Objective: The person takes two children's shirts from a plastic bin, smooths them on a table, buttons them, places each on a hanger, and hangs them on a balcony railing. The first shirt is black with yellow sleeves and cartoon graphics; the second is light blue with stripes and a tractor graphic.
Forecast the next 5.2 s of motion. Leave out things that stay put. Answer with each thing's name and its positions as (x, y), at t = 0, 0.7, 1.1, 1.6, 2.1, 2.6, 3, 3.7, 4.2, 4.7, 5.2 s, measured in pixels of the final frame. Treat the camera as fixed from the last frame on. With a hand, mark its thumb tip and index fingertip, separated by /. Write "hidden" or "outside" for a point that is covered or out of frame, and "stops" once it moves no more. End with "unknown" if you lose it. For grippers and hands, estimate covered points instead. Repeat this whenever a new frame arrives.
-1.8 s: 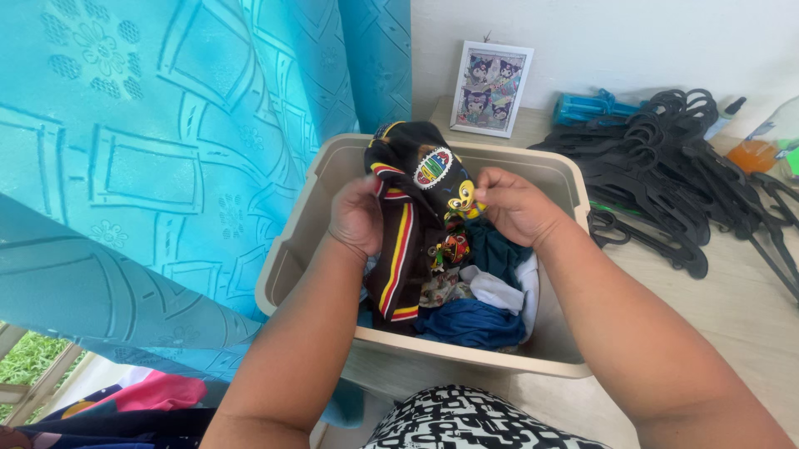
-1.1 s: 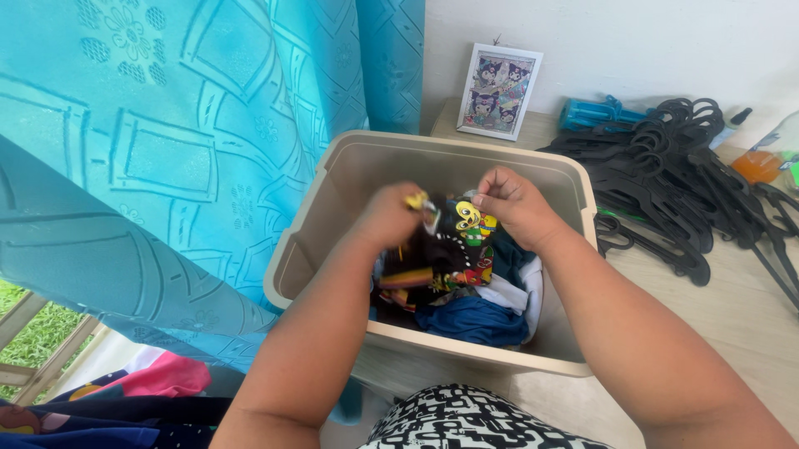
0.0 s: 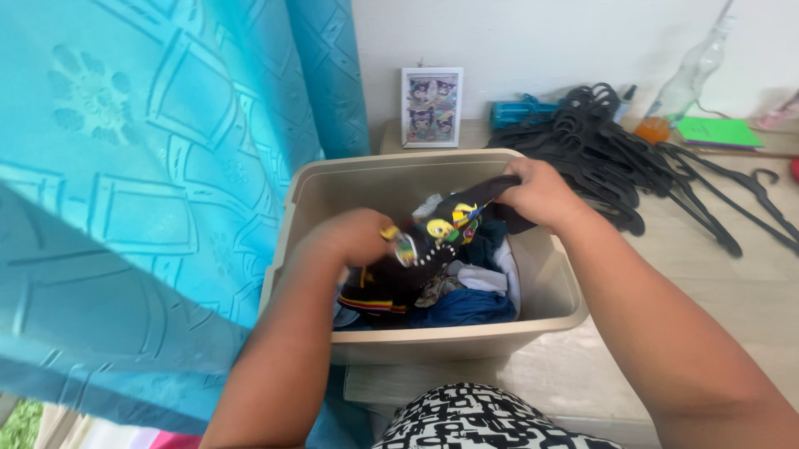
black child's polo shirt with yellow sleeves: (431, 249) (608, 274) outside outside outside outside outside outside outside stops
left hand: (394, 248)/(393, 239) (531, 237)/(535, 213) outside outside outside outside (772, 257)/(764, 247) (780, 345)/(763, 310) (766, 296)/(740, 273) (771, 320)/(737, 283) (753, 325)/(726, 286)
right hand: (495, 197)/(504, 193) (792, 240)/(732, 219) outside outside outside outside outside outside outside outside outside

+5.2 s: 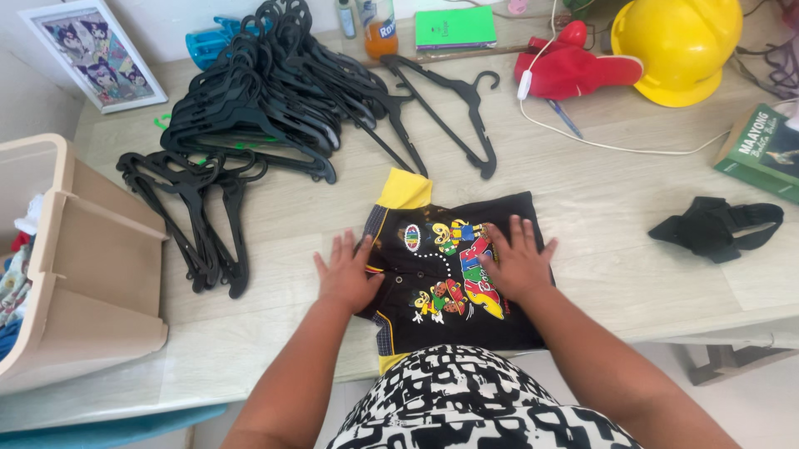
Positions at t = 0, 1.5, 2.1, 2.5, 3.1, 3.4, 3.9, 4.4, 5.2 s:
black child's polo shirt with yellow sleeves: (449, 272) (450, 275) (423, 265) (420, 259) (412, 252) (413, 250) (378, 252) (358, 267) (334, 270)
left hand: (382, 277)/(368, 237) (368, 306)/(353, 279) (345, 260)/(345, 250) (387, 319)/(373, 279) (386, 317)/(368, 273) (378, 317)/(364, 269) (319, 267)/(316, 232) (337, 306)/(331, 264) (305, 303)/(296, 270)
right hand: (478, 255)/(491, 224) (475, 249)/(485, 215) (466, 290)/(473, 268) (449, 268)/(473, 233) (418, 296)/(421, 256) (447, 279)/(464, 243) (377, 308)/(399, 297) (403, 281)/(420, 272) (376, 292)/(381, 265)

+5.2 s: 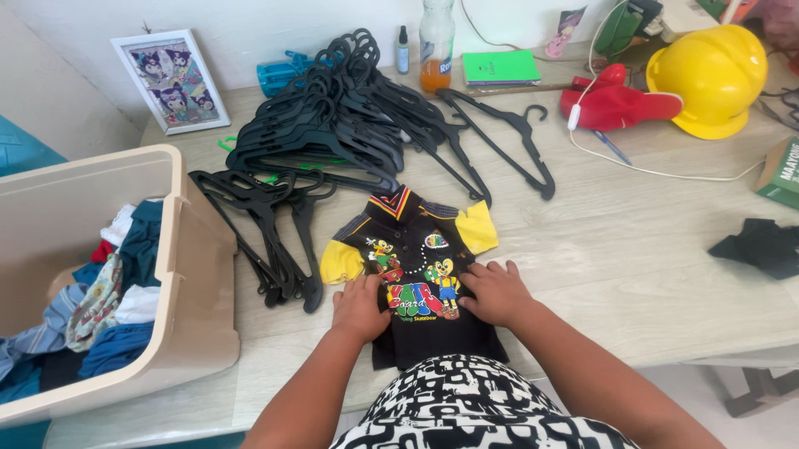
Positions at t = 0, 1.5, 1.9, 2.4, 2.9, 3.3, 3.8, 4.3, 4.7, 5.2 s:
black child's polo shirt with yellow sleeves: (418, 281) (444, 276) (446, 269) (439, 269) (440, 281) (445, 292) (447, 296) (449, 297) (450, 297) (469, 302)
black plastic hanger: (258, 222) (258, 222) (258, 222) (258, 222) (258, 222) (258, 222) (262, 220) (263, 214) (374, 168) (498, 196)
left hand: (389, 314)/(380, 281) (437, 308)/(423, 270) (450, 288)/(438, 254) (433, 284)/(414, 249) (420, 284)/(402, 273) (404, 293)/(396, 285) (308, 269)/(300, 262) (290, 252)/(289, 241) (388, 267)/(388, 253) (464, 302)/(473, 287)
right hand: (463, 303)/(464, 277) (477, 299)/(480, 262) (457, 286)/(453, 252) (457, 275)/(454, 243) (469, 260)/(477, 255) (477, 283)/(488, 274) (480, 290)/(491, 276) (481, 291)/(492, 279) (460, 262)/(469, 256) (475, 223)/(474, 217)

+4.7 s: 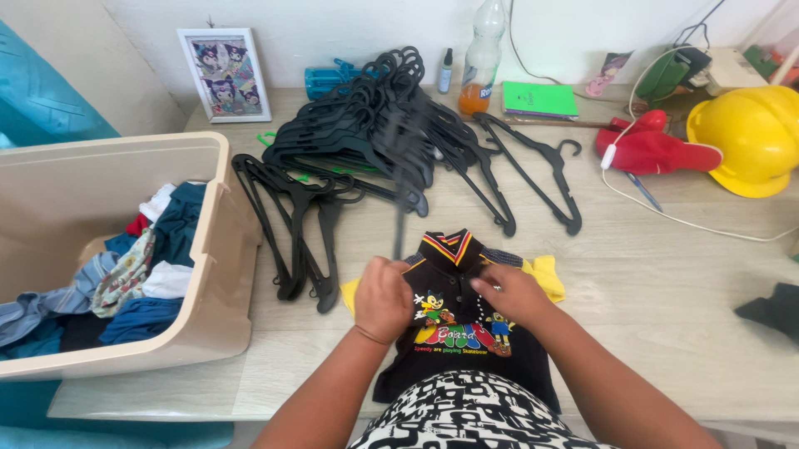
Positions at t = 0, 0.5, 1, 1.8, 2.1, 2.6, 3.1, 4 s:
black child's polo shirt with yellow sleeves: (459, 318) (479, 327) (464, 318) (458, 316) (456, 317) (459, 308) (461, 311) (461, 302)
black plastic hanger: (403, 181) (522, 225) (538, 267) (529, 264) (519, 256) (533, 248) (467, 246) (479, 228)
left hand: (403, 279)/(406, 266) (474, 326)/(485, 312) (450, 261)/(445, 240) (421, 254)/(411, 246) (405, 241)/(407, 247) (409, 233)/(408, 238) (444, 234)/(442, 234) (446, 241)/(445, 236)
right hand: (474, 285)/(484, 281) (495, 249)/(495, 242) (531, 276)/(526, 274) (519, 276)/(513, 269) (538, 261)/(530, 248) (561, 243)/(552, 242) (487, 256)/(482, 250) (534, 215)/(543, 202)

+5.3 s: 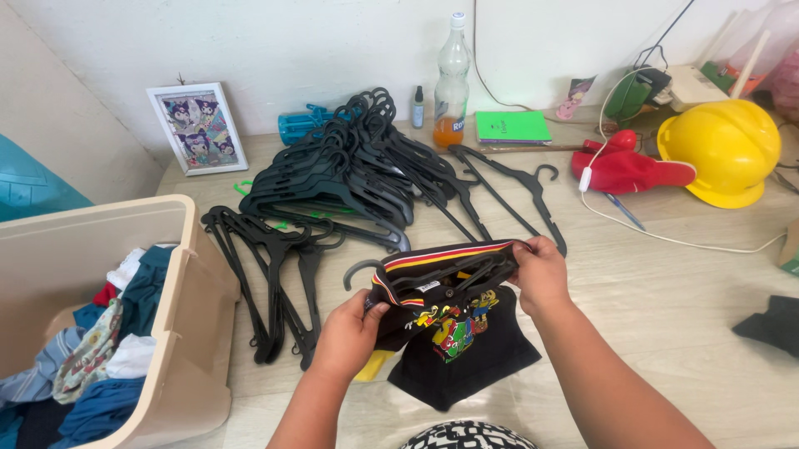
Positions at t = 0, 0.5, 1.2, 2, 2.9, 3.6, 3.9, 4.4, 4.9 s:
black child's polo shirt with yellow sleeves: (452, 322) (436, 317) (420, 310) (449, 315) (474, 348) (468, 344) (467, 344) (461, 353) (461, 367)
black plastic hanger: (424, 284) (374, 275) (376, 253) (447, 226) (476, 263) (457, 269) stops
left hand: (384, 305)/(376, 299) (375, 298)/(366, 293) (379, 282)/(371, 285) (364, 301)/(373, 292) (397, 315)/(391, 304) (436, 363)/(431, 322) (431, 369)/(418, 318) (418, 394)/(411, 352) (433, 362)/(423, 352)
right hand: (517, 244)/(517, 245) (496, 247)/(499, 251) (493, 259)/(501, 219) (560, 260)/(560, 265) (551, 289)/(549, 287) (499, 357)/(504, 324) (509, 368)/(511, 317) (515, 392)/(521, 382) (488, 346)/(502, 350)

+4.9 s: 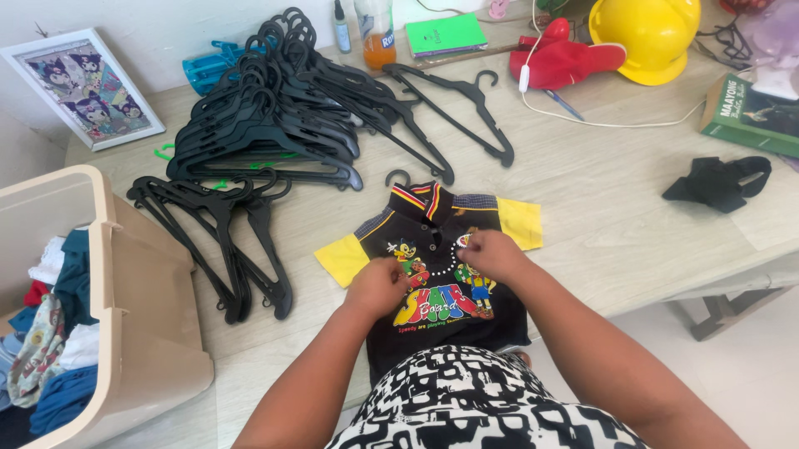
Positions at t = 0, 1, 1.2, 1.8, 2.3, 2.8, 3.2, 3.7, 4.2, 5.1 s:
black child's polo shirt with yellow sleeves: (437, 281) (442, 272) (441, 270) (444, 270) (446, 270) (442, 272) (442, 271) (448, 272) (445, 270) (384, 216)
black plastic hanger: (415, 198) (415, 198) (415, 198) (415, 198) (415, 198) (415, 198) (415, 198) (422, 195) (424, 197) (376, 123)
left hand: (410, 282)/(399, 275) (437, 248)/(432, 247) (437, 242)/(431, 242) (439, 238)/(440, 235) (440, 238)/(437, 237) (443, 232)/(440, 238) (434, 231)/(431, 237) (398, 229)/(388, 216) (397, 237)/(385, 229) (327, 188)/(312, 170)
right hand: (459, 257)/(473, 258) (443, 248)/(455, 232) (443, 240)/(447, 223) (450, 236)/(455, 216) (450, 240)/(450, 219) (441, 242)/(440, 226) (440, 238)/(446, 223) (486, 224)/(489, 205) (491, 234)/(492, 198) (440, 158)/(442, 133)

